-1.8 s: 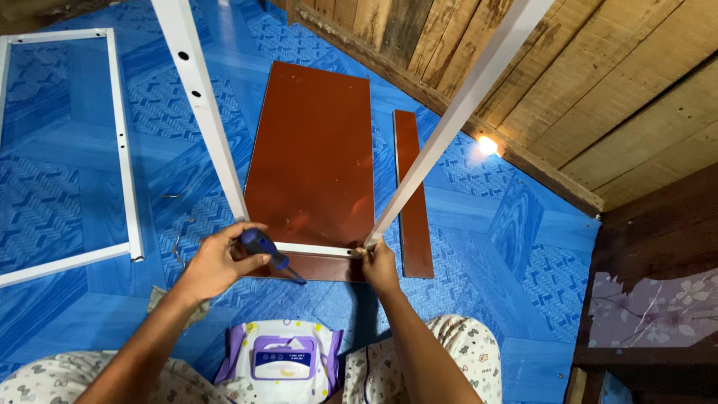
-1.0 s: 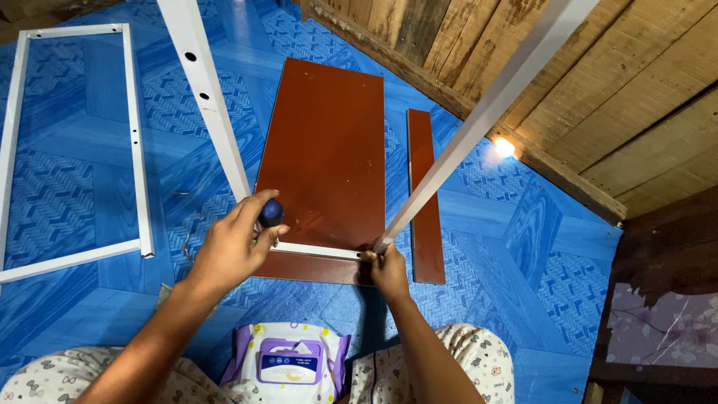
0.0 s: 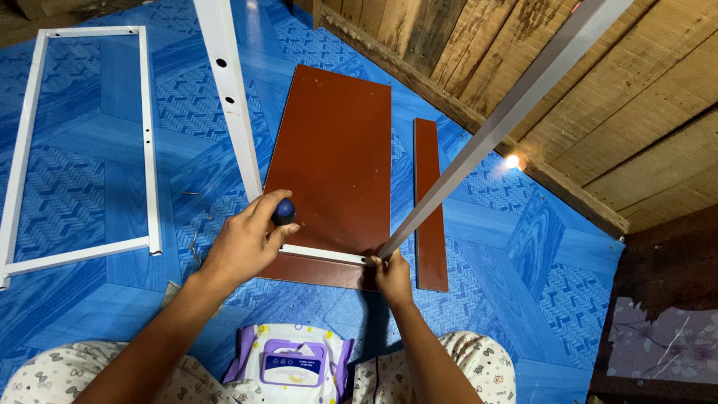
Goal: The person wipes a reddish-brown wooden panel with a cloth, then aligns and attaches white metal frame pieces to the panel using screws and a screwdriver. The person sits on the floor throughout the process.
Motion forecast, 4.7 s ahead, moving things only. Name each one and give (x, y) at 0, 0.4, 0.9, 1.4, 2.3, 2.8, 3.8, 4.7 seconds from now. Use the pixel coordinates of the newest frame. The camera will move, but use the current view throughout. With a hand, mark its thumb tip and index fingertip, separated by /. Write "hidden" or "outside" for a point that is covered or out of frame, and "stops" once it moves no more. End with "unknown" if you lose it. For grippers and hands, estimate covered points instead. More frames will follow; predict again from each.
blue-handled screwdriver: (284, 214) (283, 216) (285, 217) (284, 218) (286, 215) (285, 228) stops
left hand: (296, 227)/(285, 192) (296, 228)/(285, 194) (294, 228)/(293, 191) (299, 224)/(292, 192) (305, 222)/(288, 191) (284, 218)/(285, 203) (285, 221)/(295, 204) (309, 215)/(288, 206)

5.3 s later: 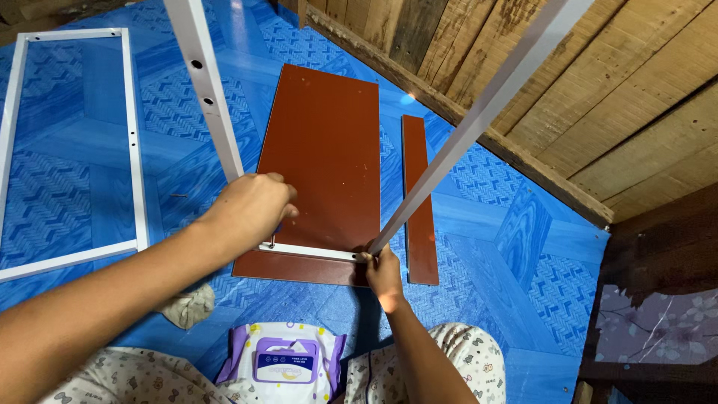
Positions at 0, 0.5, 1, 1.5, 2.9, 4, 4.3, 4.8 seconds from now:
blue-handled screwdriver: (274, 230) (280, 217) (277, 210) (278, 220) (282, 218) (276, 226) (276, 231) (275, 232)
left hand: (290, 215)/(283, 206) (276, 215)/(281, 199) (292, 217)/(280, 202) (288, 216)/(281, 204) (277, 222)/(275, 210) (277, 220)/(284, 207) (294, 214)/(271, 215) (271, 212)/(278, 208)

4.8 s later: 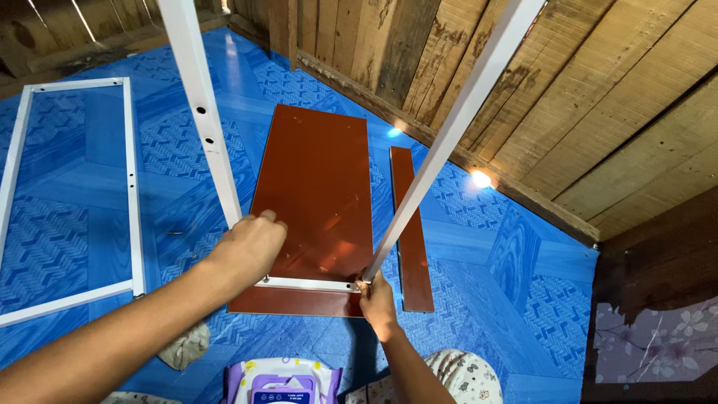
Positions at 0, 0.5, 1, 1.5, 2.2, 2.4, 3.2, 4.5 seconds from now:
left hand: (264, 246)/(271, 241) (281, 249)/(266, 240) (271, 247)/(277, 248) (296, 245)/(278, 242) (277, 253)/(280, 234) (271, 251)/(286, 245) (279, 248)/(272, 241) (272, 243)/(266, 242)

